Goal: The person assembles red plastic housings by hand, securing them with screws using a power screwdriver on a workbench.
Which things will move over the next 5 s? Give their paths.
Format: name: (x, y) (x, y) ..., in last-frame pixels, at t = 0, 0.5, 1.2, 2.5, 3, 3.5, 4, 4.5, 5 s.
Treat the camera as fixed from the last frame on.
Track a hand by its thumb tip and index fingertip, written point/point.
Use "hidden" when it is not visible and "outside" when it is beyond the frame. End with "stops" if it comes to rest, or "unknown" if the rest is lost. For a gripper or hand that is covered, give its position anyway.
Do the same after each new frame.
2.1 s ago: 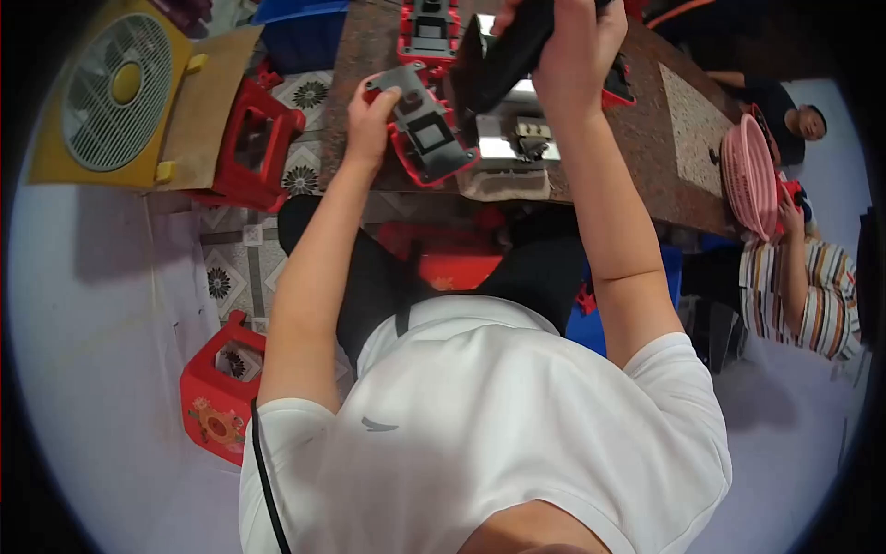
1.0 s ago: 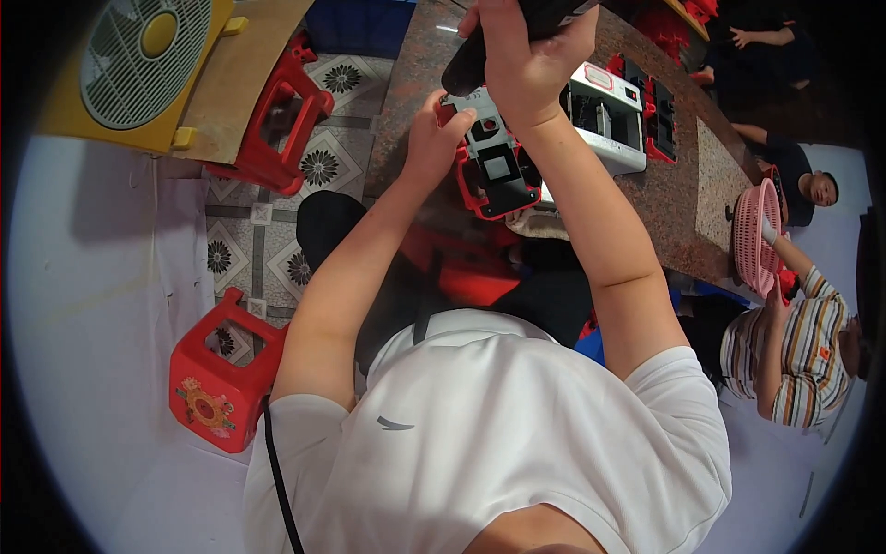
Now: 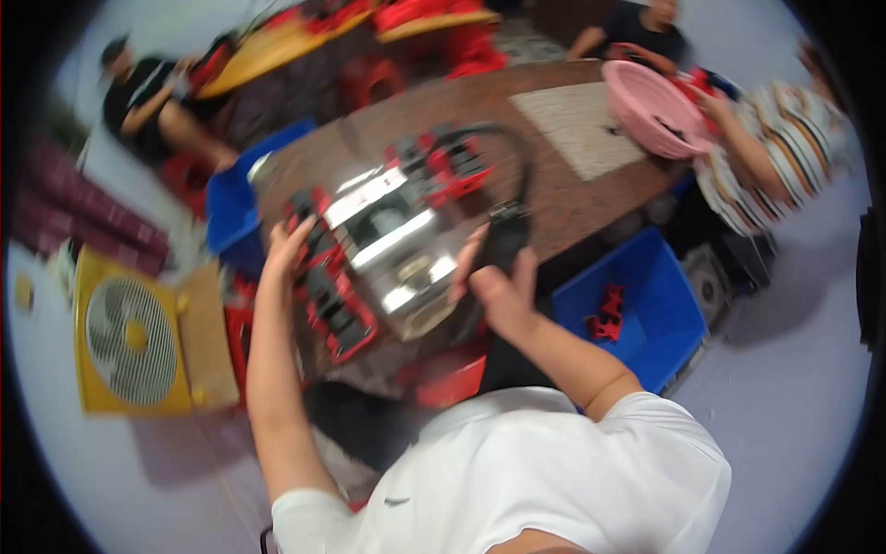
black power screwdriver: (501, 247) (510, 246) (537, 244) (380, 258) (349, 273) (377, 266) (421, 245) (347, 293) (322, 298)
red housing with gray base: (336, 307) (336, 307) (327, 245) (316, 250) stops
red housing with gray base: (310, 233) (269, 293) (276, 223) (335, 312) (337, 311) (337, 312) (336, 309) (332, 311) (329, 311)
left hand: (313, 217)/(299, 219) (232, 287)/(258, 266) (235, 230)/(252, 216) (323, 312)/(308, 299) (323, 310)/(306, 298) (323, 309)/(302, 297) (321, 308)/(288, 294) (325, 306)/(295, 295) (331, 306)/(295, 296)
right hand: (470, 270)/(471, 239) (481, 269)/(489, 234) (499, 261)/(506, 214) (356, 242)/(358, 201) (331, 264)/(332, 238) (362, 243)/(365, 205) (395, 235)/(402, 198) (325, 290)/(326, 234) (301, 336)/(290, 292)

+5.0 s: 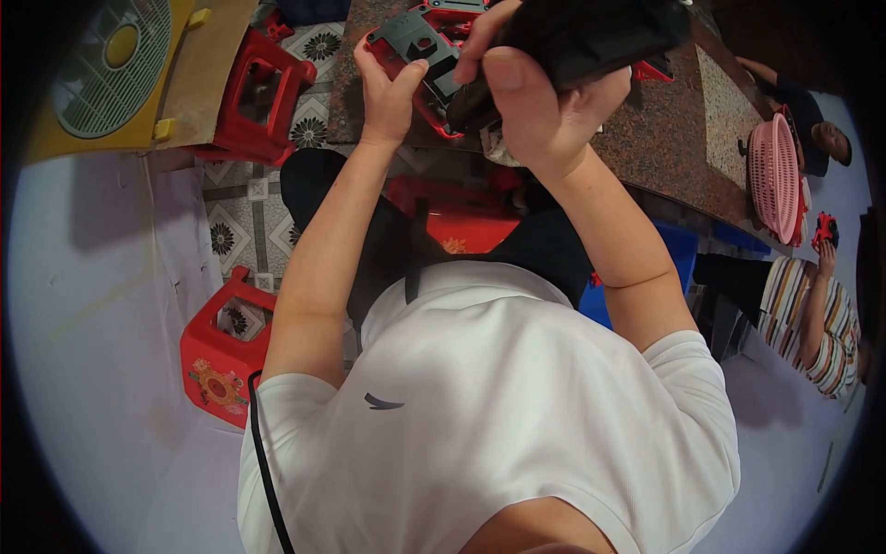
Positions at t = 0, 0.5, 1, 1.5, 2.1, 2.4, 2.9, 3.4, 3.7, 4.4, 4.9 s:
black power screwdriver: (574, 44) (697, 99) (644, 64) outside outside (642, 30) (668, 79) (676, 91) (635, 71) (674, 103) (613, 56)
red housing with gray base: (422, 69) (431, 73) (427, 80) (437, 81) (441, 79) (440, 77) (435, 77) stops
left hand: (424, 66)/(382, 32) (434, 60)/(392, 31) (423, 66)/(396, 43) (438, 67)/(399, 40) (440, 69)/(402, 38) (432, 65)/(399, 43) stops
right hand: (470, 64)/outside (692, 74)/(698, 42) (696, 4)/outside outside outside outside (641, 52)/(654, 34) (657, 80)/(668, 45) outside/(661, 4) (638, 90)/(676, 59) outside

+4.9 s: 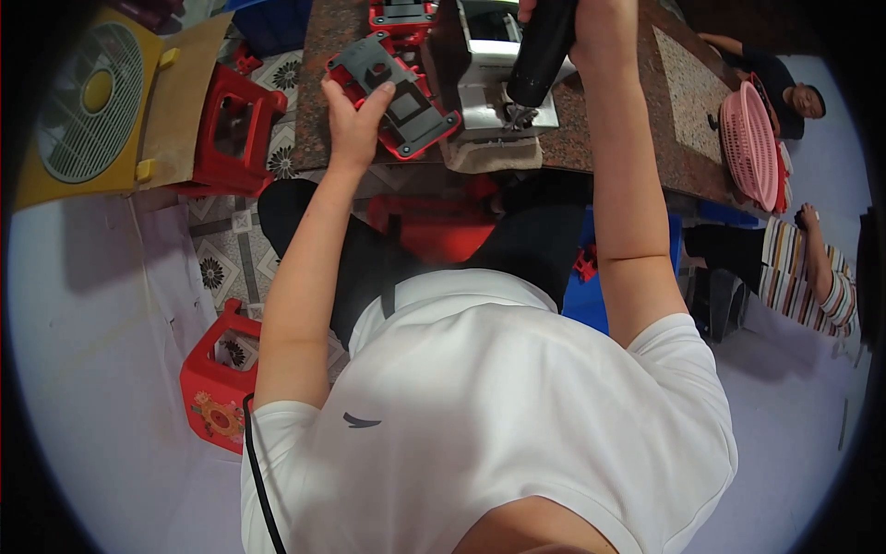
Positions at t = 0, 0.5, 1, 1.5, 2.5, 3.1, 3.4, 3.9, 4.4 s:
black power screwdriver: (547, 42) (603, 49) (570, 54) (585, 38) (282, 27) (604, 8) (638, 146) (612, 137) hidden
red housing with gray base: (403, 14) (403, 14) (403, 14) (403, 14) (403, 14) (403, 14) (403, 14) (432, 47) (701, 258)
red housing with gray base: (392, 97) (396, 95) (389, 97) (392, 94) (399, 97) (361, 92) (344, 50) (359, 122) (653, 272)
left hand: (390, 84)/(359, 66) (392, 85)/(360, 63) (383, 85)/(356, 69) (387, 82)/(358, 65) (399, 82)/(362, 63) (331, 75)/(347, 54) (339, 11)/(363, 11) (350, 99)/(359, 41) (681, 277)/(682, 218)
right hand: outside (569, 33)/(590, 3) (556, 16)/(575, 6) outside outside outside (666, 135)/(659, 105) (588, 127)/(597, 112) (506, 161)/(527, 129)

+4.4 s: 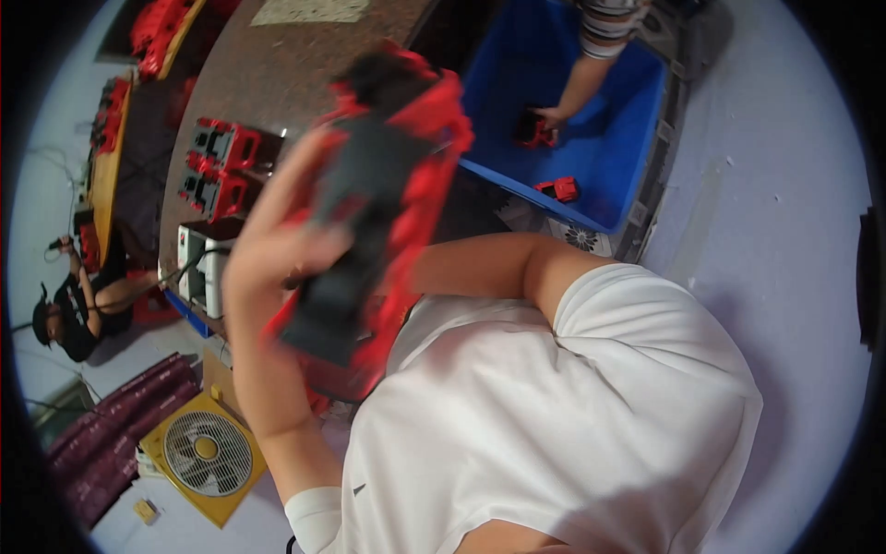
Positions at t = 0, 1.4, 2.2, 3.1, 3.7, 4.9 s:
black power screwdriver: hidden (287, 94) (216, 222) (224, 274) (188, 292) (167, 377)
red housing with gray base: (215, 191) (209, 183) (209, 341) (237, 349) (245, 349) (254, 333)
red housing with gray base: (226, 144) (222, 136) (213, 310) (206, 301) stops
left hand: (351, 220)/(341, 129) (247, 143)/(231, 135) (234, 324)/(218, 320) (266, 353)/(243, 354) (276, 339)/(251, 346) (239, 340)/(236, 342)
right hand: (298, 287)/(280, 257) (261, 114)/(264, 77) (190, 240)/(187, 196) (210, 301)/(217, 275) (161, 308)/(165, 278) (153, 393)/(149, 359)

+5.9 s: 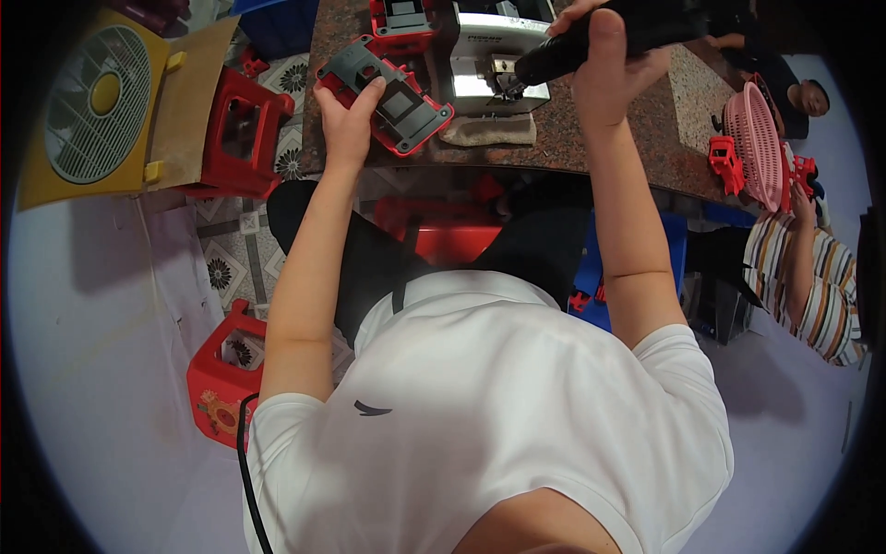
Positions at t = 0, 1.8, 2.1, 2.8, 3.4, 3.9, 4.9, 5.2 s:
black power screwdriver: (609, 35) (608, 40) (516, 8) outside outside (534, 16) (293, 2) outside
red housing with gray base: (385, 96) (397, 92) stops
left hand: (378, 78)/(349, 68) (392, 80)/(372, 61) (392, 79)/(377, 62) (400, 82)/(370, 64) (391, 83)/(366, 68) (390, 80)/(366, 66) (401, 78)/(363, 65) (377, 75)/(337, 65)
right hand: (613, 8)/outside (585, 11)/outside outside outside outside outside outside outside

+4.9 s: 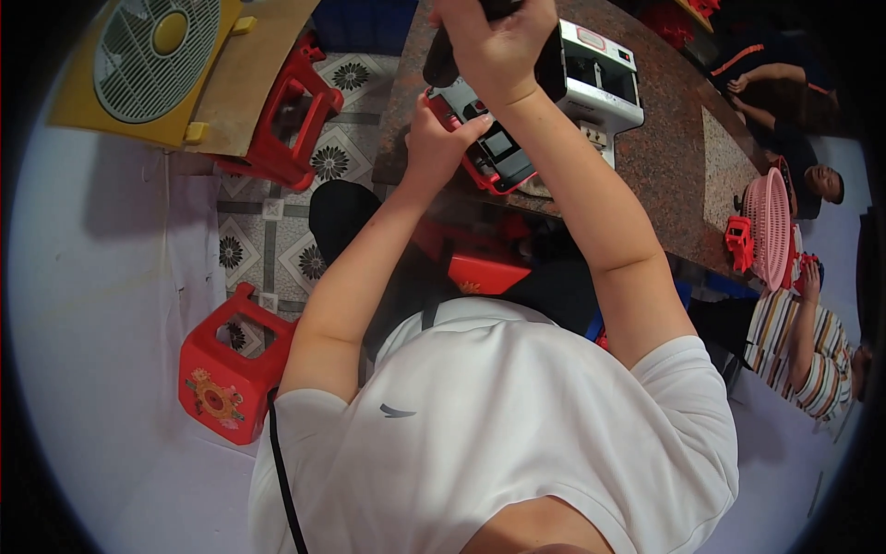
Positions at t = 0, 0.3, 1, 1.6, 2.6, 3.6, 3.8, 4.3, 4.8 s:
black power screwdriver: (464, 30) (625, 49) (690, 143) (710, 174) (669, 152) (693, 160) (671, 146) (648, 160) (600, 131)
red housing with gray base: (482, 134) (479, 134) (500, 58) stops
red housing with gray base: (491, 48) (491, 48) (429, 42) (427, 17) (451, 125) (456, 124) (454, 125) (454, 121) (451, 117)
left hand: (489, 119)/(452, 94) (463, 108)/(421, 85) (417, 13)/(448, 12) outside (452, 112)/(455, 105) (457, 114)/(453, 104) (457, 114)/(453, 104) (464, 116)/(452, 101) (466, 116)/(460, 104)
right hand: outside (685, 10)/outside (662, 126)/(685, 113) (676, 153)/(696, 140) (695, 125)/(668, 116) (703, 172)/(694, 136) (675, 114)/(675, 110) (648, 146)/(641, 89) (544, 124)/(585, 79)

